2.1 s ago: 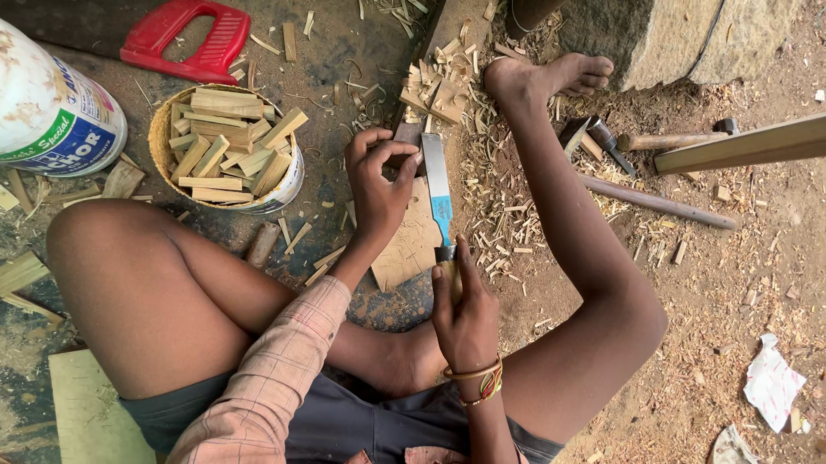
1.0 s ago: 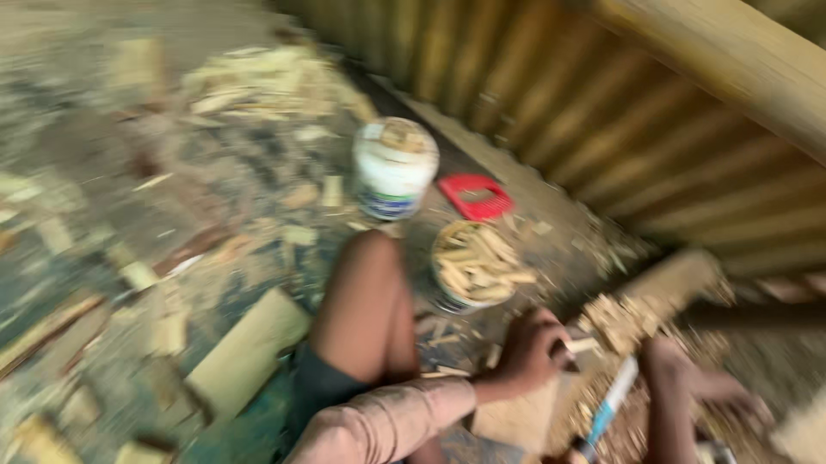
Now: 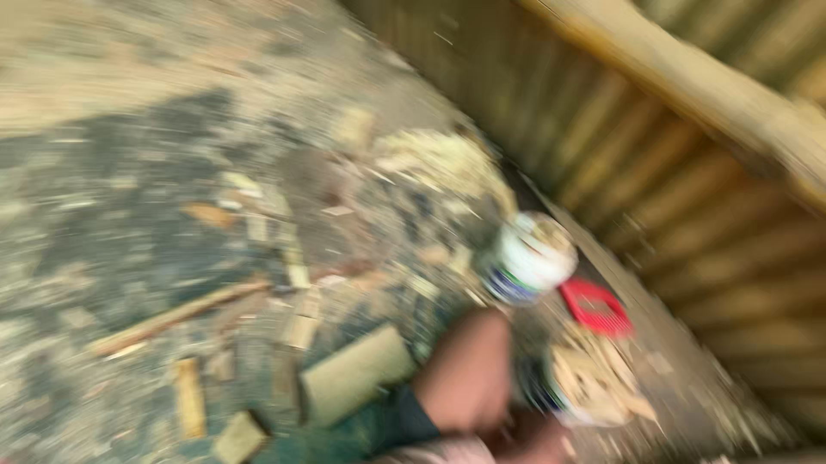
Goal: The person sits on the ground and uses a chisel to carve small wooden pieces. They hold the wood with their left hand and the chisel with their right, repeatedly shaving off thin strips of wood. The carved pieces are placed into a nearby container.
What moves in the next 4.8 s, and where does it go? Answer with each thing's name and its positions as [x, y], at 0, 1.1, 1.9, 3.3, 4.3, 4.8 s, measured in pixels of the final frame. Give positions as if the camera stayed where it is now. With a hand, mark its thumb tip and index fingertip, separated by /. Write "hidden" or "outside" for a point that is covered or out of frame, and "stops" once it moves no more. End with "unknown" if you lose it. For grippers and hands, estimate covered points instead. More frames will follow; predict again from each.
small wooden piece: hidden hidden [649, 381] [705, 443] hidden hidden
left hand: [530, 399]/[528, 397] [595, 336]/[613, 321] [643, 382]/[647, 368] [682, 447]/[687, 440] [601, 334]/[624, 331] [680, 396]/[691, 378]
right hand: [483, 396]/[495, 389] outside outside outside outside outside

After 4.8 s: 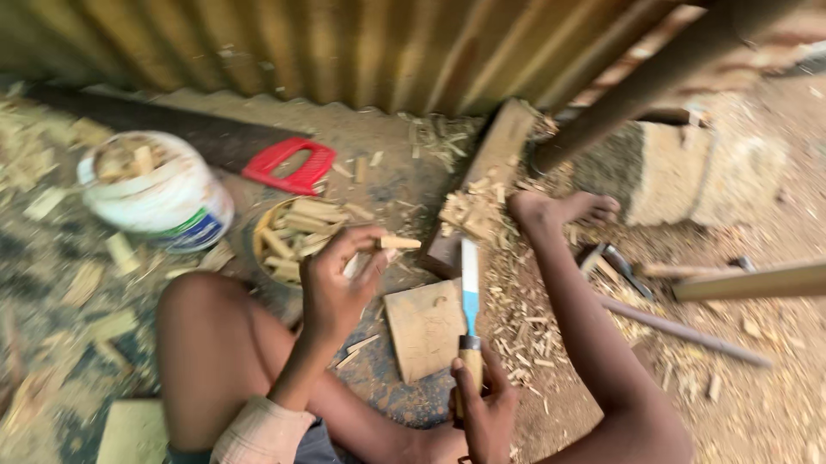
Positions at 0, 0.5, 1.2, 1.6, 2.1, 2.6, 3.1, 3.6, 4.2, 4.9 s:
chisel with blue blade and wooden handle: [471, 322] [476, 317] [468, 324] [456, 328] [447, 328] [453, 308] [459, 325] stops
small wooden piece: [400, 242] [453, 234] [448, 244] [448, 242] [453, 245] [456, 244] [459, 244] [459, 244] [460, 242] [452, 243]
left hand: [389, 253]/[382, 231] [448, 253]/[441, 246] [442, 261]/[437, 249] [437, 259]/[431, 252] [441, 260]/[427, 252] [442, 265]/[424, 247] [451, 263]/[428, 245] [448, 265]/[431, 245] stops
right hand: [458, 364]/[478, 341] [460, 358]/[480, 338] [458, 366]/[485, 333] [448, 372]/[466, 337] [435, 374]/[458, 339] [438, 339]/[468, 315] [449, 371]/[475, 338] [455, 382]/[479, 347] [441, 367]/[461, 338] [448, 369]/[465, 337]

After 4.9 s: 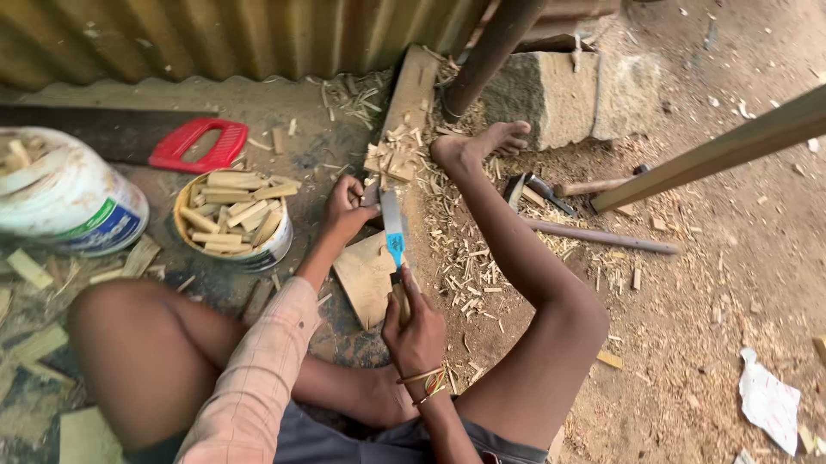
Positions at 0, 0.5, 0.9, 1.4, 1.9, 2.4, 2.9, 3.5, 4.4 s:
chisel with blue blade and wooden handle: [398, 258] [392, 245] [398, 267] [401, 258] [389, 244] [400, 259] [401, 259] [399, 258] [380, 232]
small wooden piece: [383, 184] [379, 185] [375, 185] [372, 182] [367, 178] [370, 179] [371, 178] [368, 181] [363, 164]
left hand: [379, 209]/[361, 193] [377, 207]/[358, 191] [374, 208]/[373, 194] [369, 199]/[363, 186] [369, 195]/[351, 183] [369, 192]/[367, 185] [366, 193]/[365, 187] [372, 200]/[357, 187] [364, 188]/[349, 185]
right hand: [394, 298]/[405, 266] [388, 282]/[400, 251] [396, 304]/[418, 278] [398, 292]/[417, 265] [387, 276]/[400, 253] [398, 297]/[416, 270] [400, 297]/[418, 270] [399, 297]/[415, 270] [381, 270]/[395, 242]

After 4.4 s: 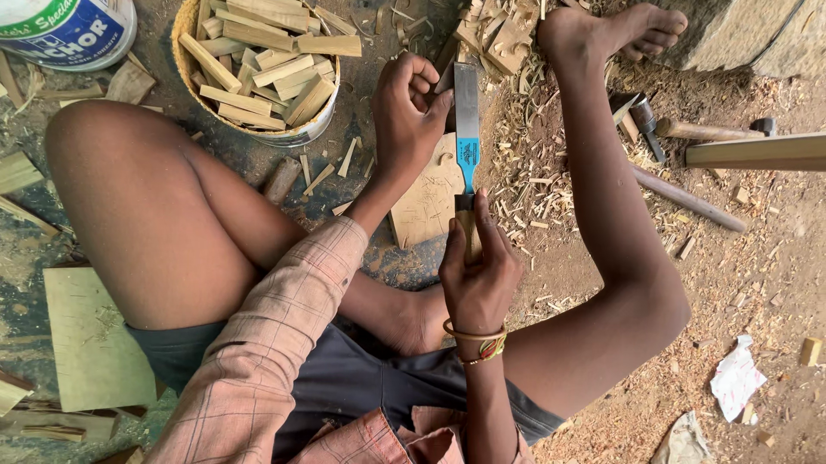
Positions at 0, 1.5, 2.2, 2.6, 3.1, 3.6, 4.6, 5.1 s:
chisel with blue blade and wooden handle: [467, 170] [490, 210] [487, 207] [491, 210] [479, 205] [485, 173] [470, 178] [504, 211]
small wooden piece: [462, 54] [482, 89] [476, 88] [479, 90] [475, 82] [490, 61] [482, 67] [479, 88]
left hand: [452, 91]/[433, 83] [472, 108]/[465, 102] [476, 112]/[463, 97] [460, 113]/[458, 96] [454, 111]/[444, 85] [467, 112]/[439, 68] [461, 110]/[434, 68] [464, 113]/[444, 78]
right hand: [458, 222]/[484, 189] [476, 261]/[504, 227] [474, 256]/[502, 224] [478, 262]/[508, 230] [472, 259]/[498, 224] [472, 226]/[500, 191] [461, 222]/[488, 190] [472, 278]/[513, 240]

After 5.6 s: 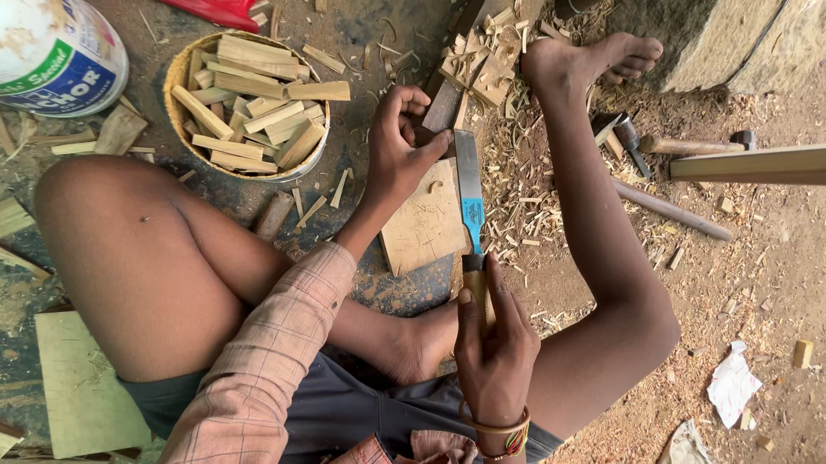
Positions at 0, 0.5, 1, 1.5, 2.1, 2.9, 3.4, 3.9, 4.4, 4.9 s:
chisel with blue blade and wooden handle: [474, 232] [463, 220] [471, 201] [483, 236] [468, 230] [457, 209] [484, 231] [471, 226] [457, 208] [457, 181]
small wooden piece: [461, 112] [461, 105] [462, 110] [462, 115] [456, 108] [461, 88] [461, 105] [460, 101] [449, 88] [338, 2]
left hand: [447, 136]/[426, 102] [446, 137]/[427, 106] [447, 141]/[433, 114] [448, 140]/[447, 128] [442, 135]/[435, 129] [439, 125]/[437, 117] [452, 128]/[443, 121] [442, 133]/[439, 119] [441, 123]/[411, 91] [425, 105]/[413, 84]
right hand: [469, 294]/[497, 255] [451, 286]/[479, 242] [460, 259]/[488, 226] [473, 294]/[500, 260] [464, 286]/[490, 249] [446, 252]/[475, 222] [473, 282]/[502, 249] [465, 280]/[491, 245] [449, 254]/[467, 219] [677, 23]/[603, 46]

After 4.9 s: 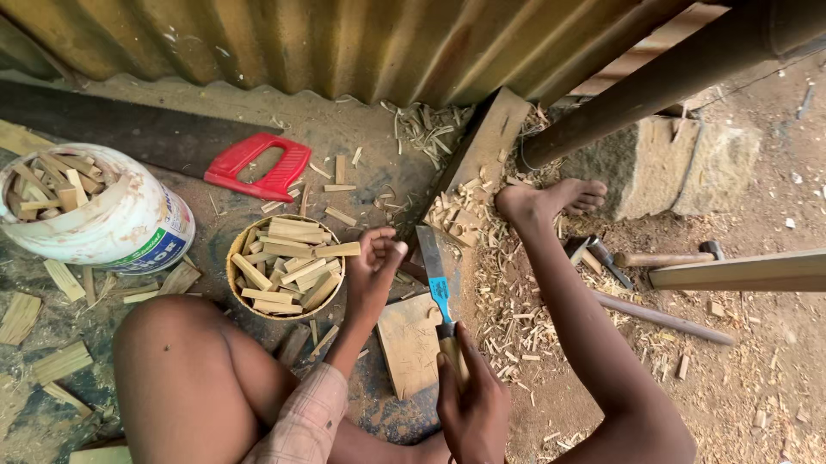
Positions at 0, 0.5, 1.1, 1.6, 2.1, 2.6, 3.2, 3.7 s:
chisel with blue blade and wooden handle: [443, 307] [452, 338] [492, 343] [463, 338] [465, 358] [463, 351] [447, 334] [458, 350]
small wooden piece: [339, 187] [383, 214] [436, 248] [440, 267] [442, 276] [449, 260] [450, 243] [444, 271]
left hand: [404, 249]/[395, 234] [353, 209]/[335, 173] [426, 271]/[425, 260] [436, 288]/[431, 279] [437, 291]/[432, 276] [438, 283]/[429, 261] [434, 267]/[414, 234] [443, 279]/[438, 259]
right hand: [587, 181]/[543, 197] [598, 191]/[566, 220] [597, 195]/[577, 201] [541, 258]/[558, 245] [465, 414]/[485, 379] [461, 412]/[478, 376] [435, 379]/[452, 345] [455, 391]/[471, 355]

